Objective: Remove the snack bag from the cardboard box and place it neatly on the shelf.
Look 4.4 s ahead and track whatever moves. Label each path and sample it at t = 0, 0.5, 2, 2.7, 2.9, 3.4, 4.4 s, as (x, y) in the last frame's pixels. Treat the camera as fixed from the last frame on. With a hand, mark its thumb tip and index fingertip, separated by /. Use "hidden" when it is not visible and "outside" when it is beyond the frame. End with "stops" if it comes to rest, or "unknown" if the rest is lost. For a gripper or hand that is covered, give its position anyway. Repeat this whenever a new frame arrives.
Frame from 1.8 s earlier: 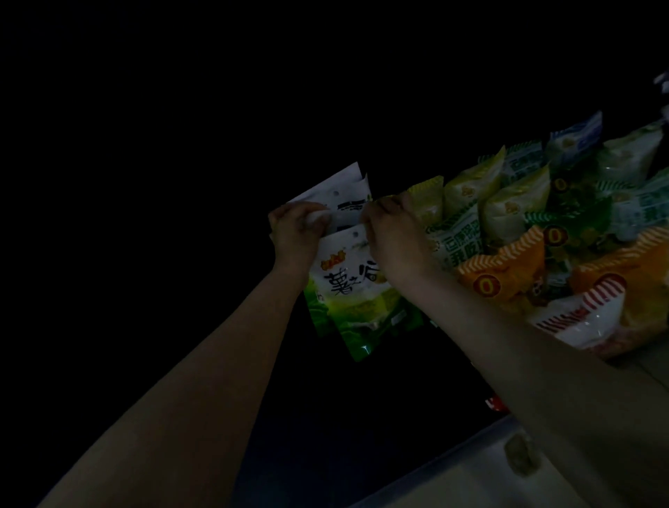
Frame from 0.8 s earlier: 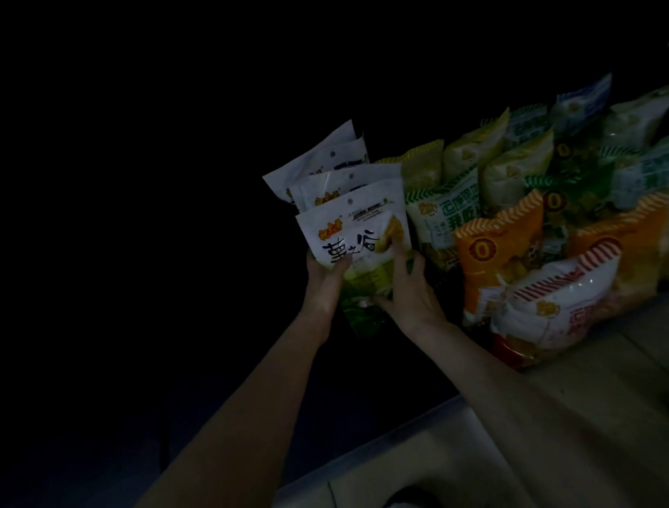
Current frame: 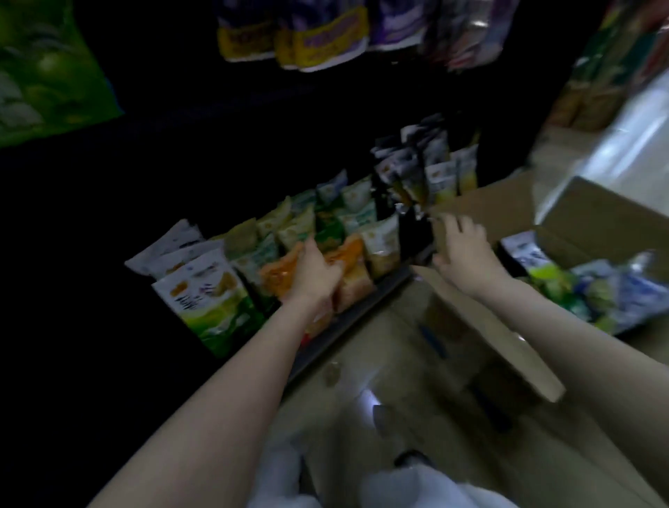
yellow-green striped snack bag: hidden (489, 287) (414, 221) (382, 165) (385, 182) (376, 203) (377, 207)
left hand: (341, 256)/(315, 230) (456, 291)/(447, 269) (400, 235)/(386, 216) (351, 193)/(350, 180) (352, 209)/(352, 198) (345, 222)/(353, 205) (370, 206)/(375, 191)
right hand: (434, 253)/(441, 213) (503, 301)/(529, 283) (422, 236)/(436, 208) (375, 180)/(404, 147) (382, 196)/(407, 166) (379, 207)/(386, 192) (416, 189)/(418, 165)

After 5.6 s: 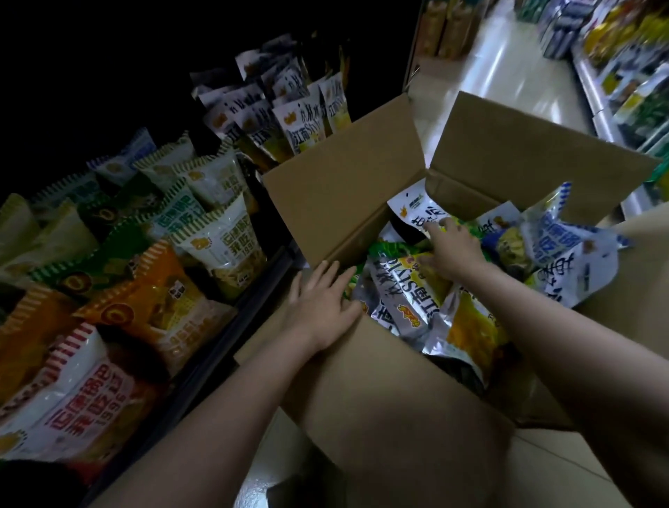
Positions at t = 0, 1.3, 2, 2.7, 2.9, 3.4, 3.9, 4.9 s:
white and green snack pouch: (431, 222) (416, 293) hidden outside outside outside outside outside
white, green and orange snack pouch: hidden (527, 276) outside outside outside outside outside outside
left hand: (358, 293)/(355, 260) (319, 242)/(327, 216) unknown
right hand: (417, 257)/(427, 222) (601, 251)/(581, 245) unknown

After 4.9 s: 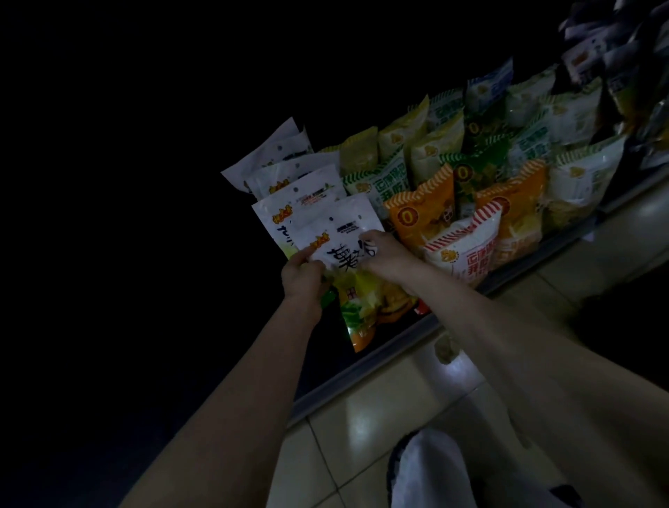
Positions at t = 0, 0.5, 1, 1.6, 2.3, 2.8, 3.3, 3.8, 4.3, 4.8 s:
white, green and orange snack pouch: (355, 267) (361, 283) stops
white and green snack pouch: hidden hidden hidden outside outside outside outside outside outside (539, 200)
left hand: (320, 266)/(312, 248) (329, 216)/(331, 199) outside outside outside outside outside outside outside (438, 209)/(441, 216)
right hand: (357, 260)/(358, 234) (470, 213)/(460, 184) outside outside outside outside outside outside outside (591, 168)/(573, 156)

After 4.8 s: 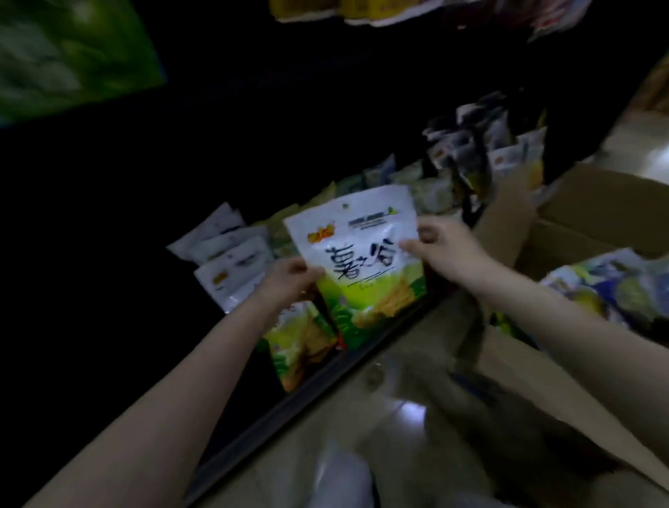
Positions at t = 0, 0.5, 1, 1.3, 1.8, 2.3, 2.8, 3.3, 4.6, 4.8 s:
white and green snack pouch: (364, 262) (181, 318) (178, 304) (179, 302) (184, 308) hidden hidden hidden hidden hidden
blue striped snack bag: (640, 293) (640, 293) (640, 293) (640, 293) (640, 293) (640, 293) (640, 293) (640, 293) (660, 293) (633, 300)
silver and yellow snack pouch: (597, 318) (597, 318) (597, 318) (597, 318) (597, 318) (597, 318) (597, 318) (610, 317) (633, 309) (633, 309)
left hand: (322, 268)/(323, 273) (151, 326)/(158, 324) (144, 313)/(150, 316) (187, 311)/(158, 295) (281, 247)/(264, 227) (560, 282)/(562, 248) (559, 331)/(539, 322) (541, 327)/(544, 319) (511, 301)/(516, 278) (510, 304)/(512, 281)
right hand: (397, 242)/(393, 233) (230, 297)/(233, 276) (250, 276)/(249, 260) (252, 285)/(249, 266) (396, 224)/(399, 200) (645, 319)/(651, 301) (610, 370)/(607, 334) (597, 319)/(607, 296) (655, 285)/(668, 246) (650, 303)/(645, 284)

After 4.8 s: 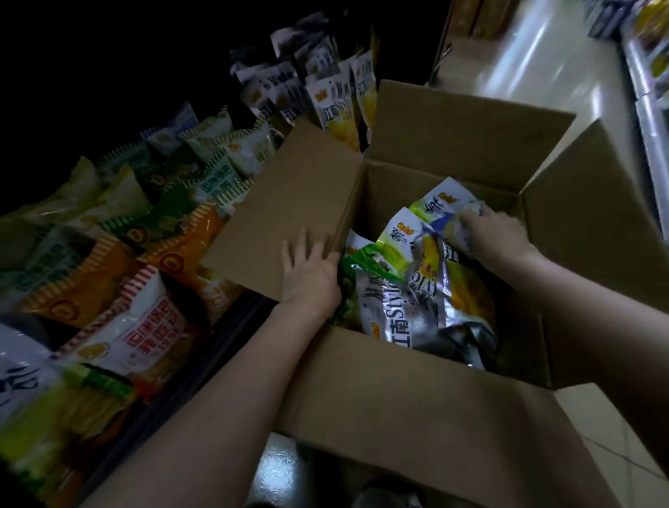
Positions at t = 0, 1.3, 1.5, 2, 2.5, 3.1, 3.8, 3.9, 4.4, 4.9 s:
blue striped snack bag: (465, 228) (222, 94) (258, 116) (275, 163) (282, 171) (283, 145) (283, 145) (283, 145) (283, 145) hidden
white and green snack pouch: (392, 246) (392, 246) (392, 246) (392, 246) (392, 246) (392, 246) (400, 244) (406, 243) (365, 317) (282, 239)
white and green snack pouch: (353, 262) (353, 262) (353, 262) (353, 262) (353, 262) (353, 262) (353, 262) (353, 262) (353, 262) (363, 275)
open cardboard box: (439, 283) (439, 283) (439, 283) (439, 283) (439, 283) (448, 280) (432, 271) (436, 271) (441, 279) (441, 279)
left hand: (334, 280)/(336, 249) (224, 134)/(198, 117) (267, 185)/(246, 147) (252, 204)/(249, 174) (247, 205)/(244, 174) (324, 215)/(326, 187) (334, 305)/(321, 253) (336, 302)/(322, 254) (343, 290)/(325, 279) (237, 216)/(228, 155)
right hand: (471, 235)/(465, 214) (219, 56)/(233, 76) (262, 78)/(268, 93) (272, 146)/(272, 143) (258, 148)/(247, 124) (392, 176)/(405, 148) (376, 275)/(376, 266) (386, 266)/(386, 266) (377, 351)/(387, 354) (355, 263)/(342, 253)

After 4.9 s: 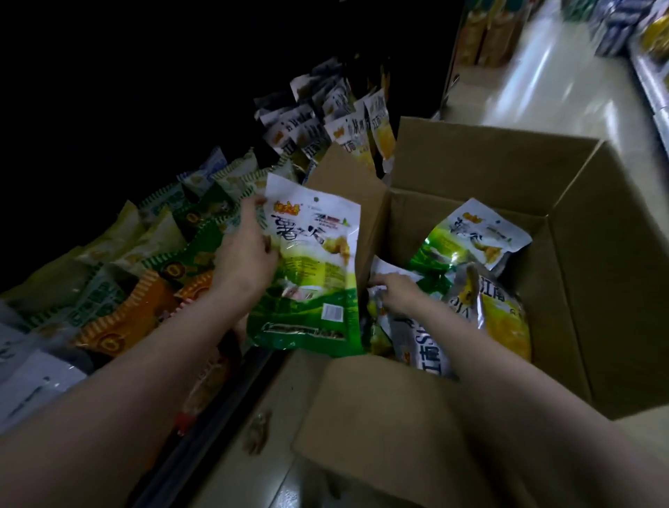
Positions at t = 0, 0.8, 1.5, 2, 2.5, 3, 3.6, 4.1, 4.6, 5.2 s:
white and green snack pouch: (310, 267) (60, 191) outside outside outside outside outside outside outside outside
white and green snack pouch: (389, 299) (284, 171) outside outside outside outside outside outside outside hidden
open cardboard box: (465, 293) (465, 293) (465, 293) (465, 293) (465, 293) (465, 293) (465, 293) (465, 293) (465, 293) (468, 323)
right hand: (380, 287)/(367, 277) outside outside outside outside outside outside outside (34, 485)/outside (454, 461)/(461, 381)

